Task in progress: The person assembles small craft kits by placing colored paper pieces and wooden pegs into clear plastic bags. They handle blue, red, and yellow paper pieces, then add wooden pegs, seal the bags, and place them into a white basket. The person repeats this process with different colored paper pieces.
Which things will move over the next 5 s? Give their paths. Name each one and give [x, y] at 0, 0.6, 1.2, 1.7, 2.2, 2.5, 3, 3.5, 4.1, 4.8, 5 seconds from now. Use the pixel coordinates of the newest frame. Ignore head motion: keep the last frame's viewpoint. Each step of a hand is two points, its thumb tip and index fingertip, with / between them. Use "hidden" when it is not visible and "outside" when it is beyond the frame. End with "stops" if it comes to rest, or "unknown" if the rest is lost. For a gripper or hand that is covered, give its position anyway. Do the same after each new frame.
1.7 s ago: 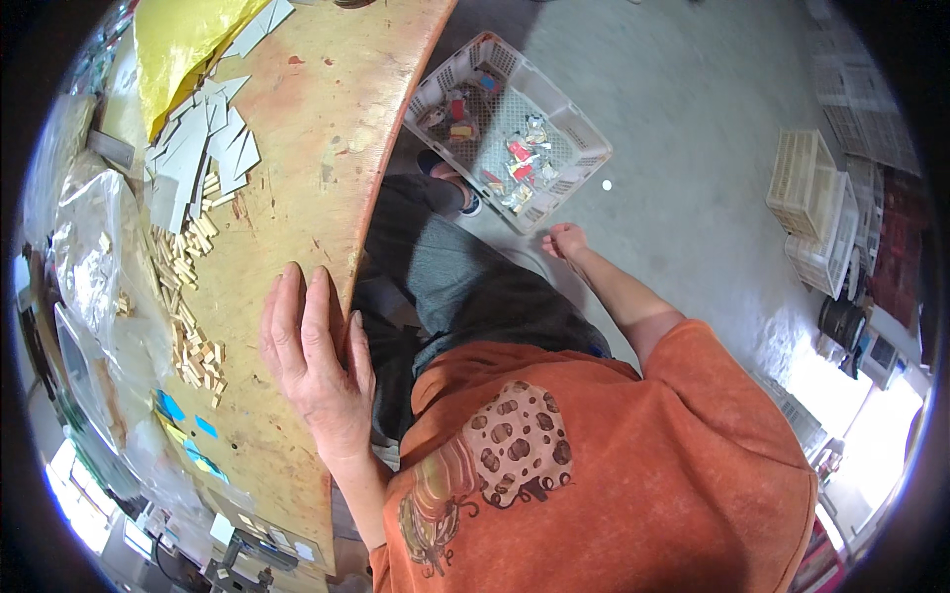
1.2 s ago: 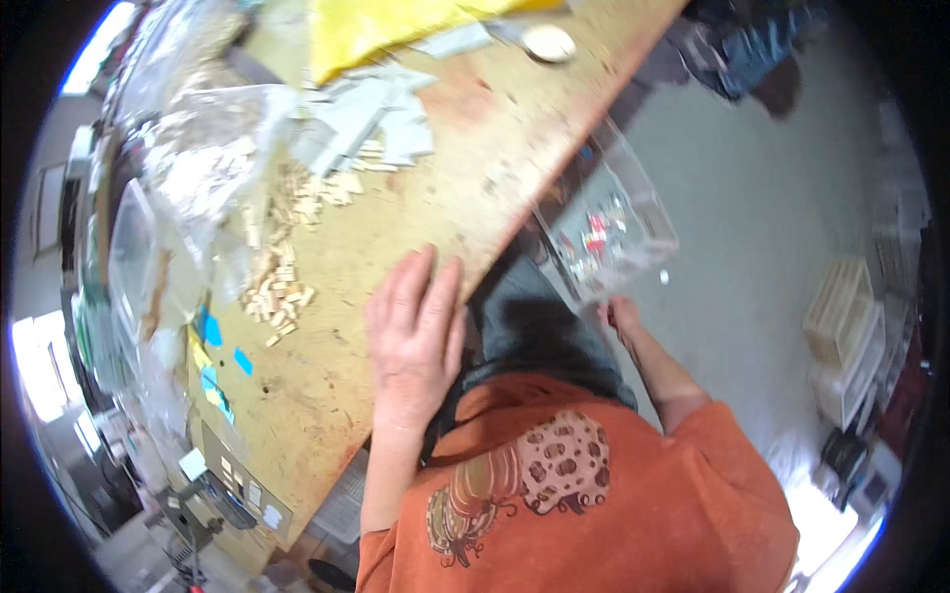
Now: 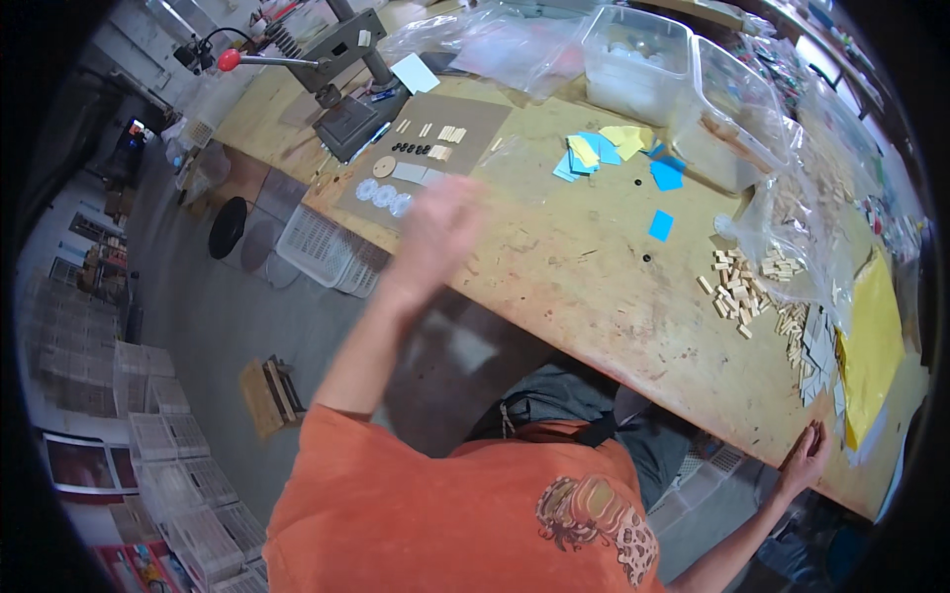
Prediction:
stack of wooden discs: hidden [689, 335] [655, 336] [654, 325] [632, 356] [629, 358] [631, 354] stops
wooden disc with holes: [383, 168] [355, 164] [661, 319] [653, 311] [646, 305] [645, 309] [644, 295] [641, 350] stops
left hand: [476, 208]/[482, 190] [356, 170]/[355, 153] [643, 324]/[671, 289] [625, 340]/[644, 313] [607, 304]/[626, 284] [645, 329]/[661, 291] [649, 322]/[658, 287] [652, 368]/[674, 309] [424, 189]/[411, 164] [405, 194]/[407, 173] [408, 194]/[416, 173]
right hand: [813, 431]/[820, 422] [712, 320]/[689, 302] [670, 310]/[649, 291] [644, 331]/[651, 297] [682, 326]/[686, 302] [619, 381]/[651, 353] [624, 378]/[653, 351] [633, 375]/[667, 342] [631, 373]/[664, 338] unknown

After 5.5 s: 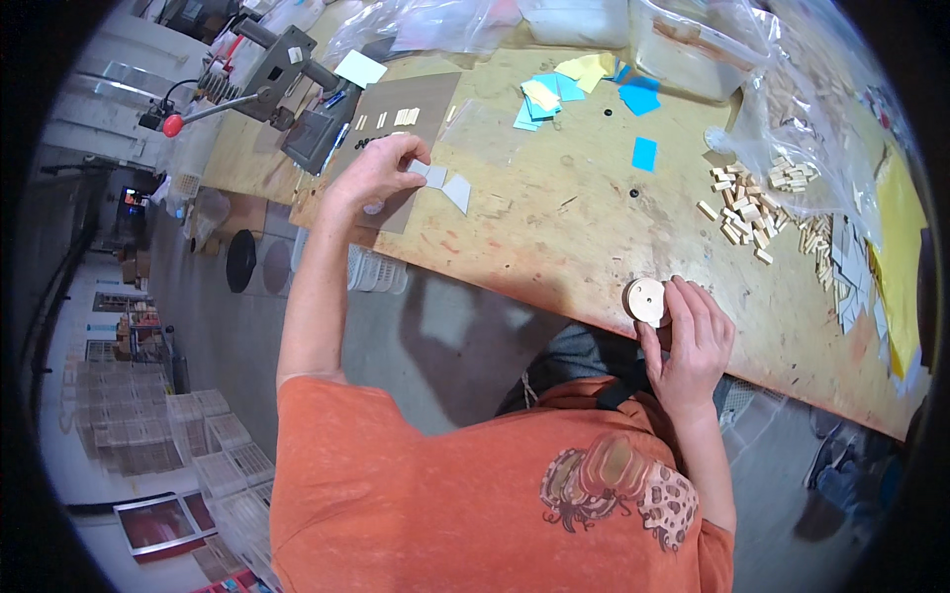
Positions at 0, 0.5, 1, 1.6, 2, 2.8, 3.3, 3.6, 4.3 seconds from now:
small set of gray tangram pieces: [438, 181] [452, 189] [832, 267] hidden hidden hidden hidden hidden hidden
pile of gray tangram pieces: [851, 274] [851, 274] [851, 274] [847, 282] [861, 271] [859, 278] [859, 310] [855, 327] [872, 312]
yellow plastic bag: [898, 259] [898, 259] [898, 259] [906, 263] [908, 269] [909, 278] [910, 280] [908, 270] [910, 278]
left hand: [420, 179]/[423, 159] [424, 192]/[428, 183] [823, 267]/[820, 255] [840, 280]/[851, 224] [858, 268]/[861, 231] [907, 258]/[907, 264] [850, 319]/[869, 263] [862, 296]/[871, 283] [908, 286]/[906, 276]
right hand: [649, 324]/[674, 286] [631, 328]/[664, 293] [691, 334]/[717, 317] [881, 303]/[886, 300] [884, 281]/[883, 285] unknown

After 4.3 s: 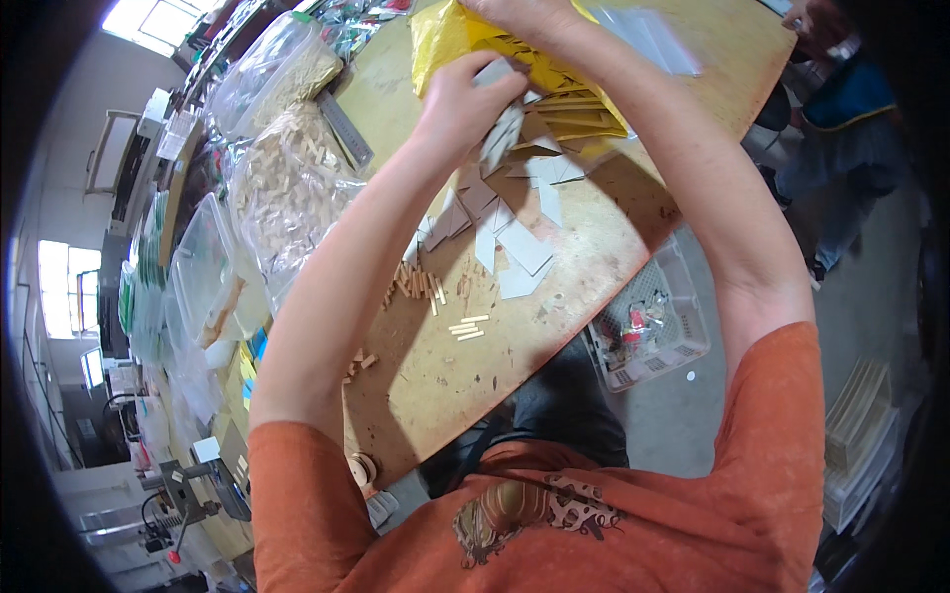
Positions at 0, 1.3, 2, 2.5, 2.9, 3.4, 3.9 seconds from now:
pile of gray tangram pieces: [497, 200] [532, 238] [543, 212] [547, 206] [547, 207] [543, 202] [532, 204]
yellow plastic bag: [520, 67] [528, 91] stops
bunch of thin wooden pegs: [419, 282] [406, 266] [412, 274] [420, 275] stops
left hand: [520, 81]/[516, 73] [388, 206]/[381, 184] [386, 225]/[399, 211] [412, 249]/[408, 238] [402, 230]/[402, 220] [438, 199]/[440, 186] [444, 221]/[436, 209]
right hand: outside [538, 229]/[539, 193] [450, 263]/[431, 220] [509, 232]/[487, 209] [505, 229]/[490, 208] [501, 231]/[492, 210] [512, 225]/[505, 202]

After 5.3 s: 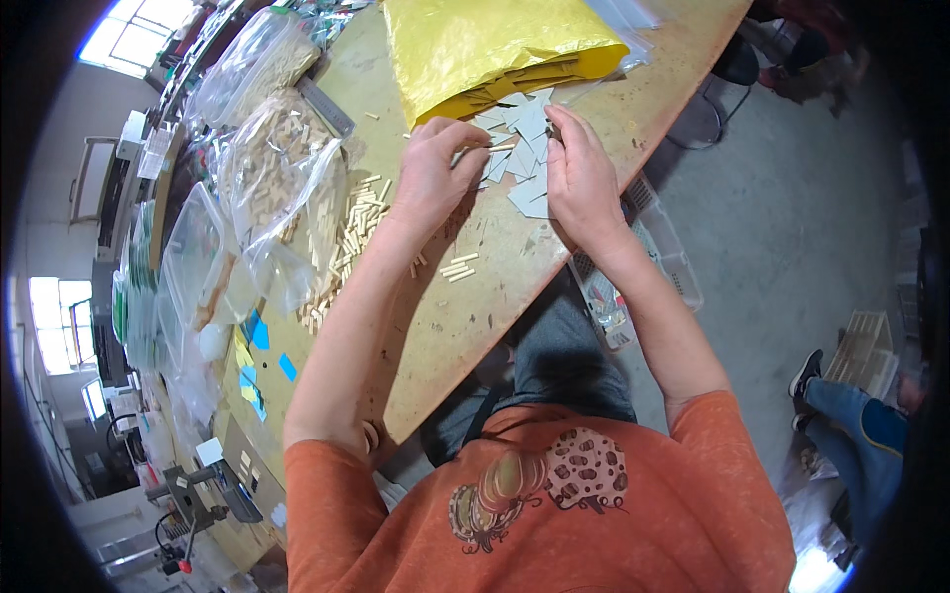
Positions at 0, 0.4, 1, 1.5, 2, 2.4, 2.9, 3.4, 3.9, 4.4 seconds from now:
pile of gray tangram pieces: [522, 148] [528, 146] [510, 148] [515, 148] [534, 135] [521, 122] [518, 148] [529, 146] [542, 154] [529, 135]
yellow plastic bag: [497, 52] [497, 52] [497, 52] [497, 52] [497, 52] [497, 52] [477, 31] [472, 46] stops
bunch of thin wooden pegs: [364, 215] [364, 215] [364, 215] [389, 249] [361, 212] stops
left hand: [482, 150]/[479, 136] [505, 144]/[496, 136] [436, 180]/[435, 163] [439, 192]/[430, 183] [522, 189]/[522, 134] [502, 122]/[496, 110] [444, 12]/outside [513, 139]/[504, 98] [542, 175]/[536, 131] [519, 121]/[509, 116]
right hand: [555, 143]/[556, 110] [557, 147]/[555, 117] [544, 169]/[553, 132] [546, 192]/[558, 145] [541, 201]/[536, 162] [556, 140]/[548, 127] outside [550, 110]/[534, 96] [566, 150]/[556, 126] [573, 156]/[570, 143]

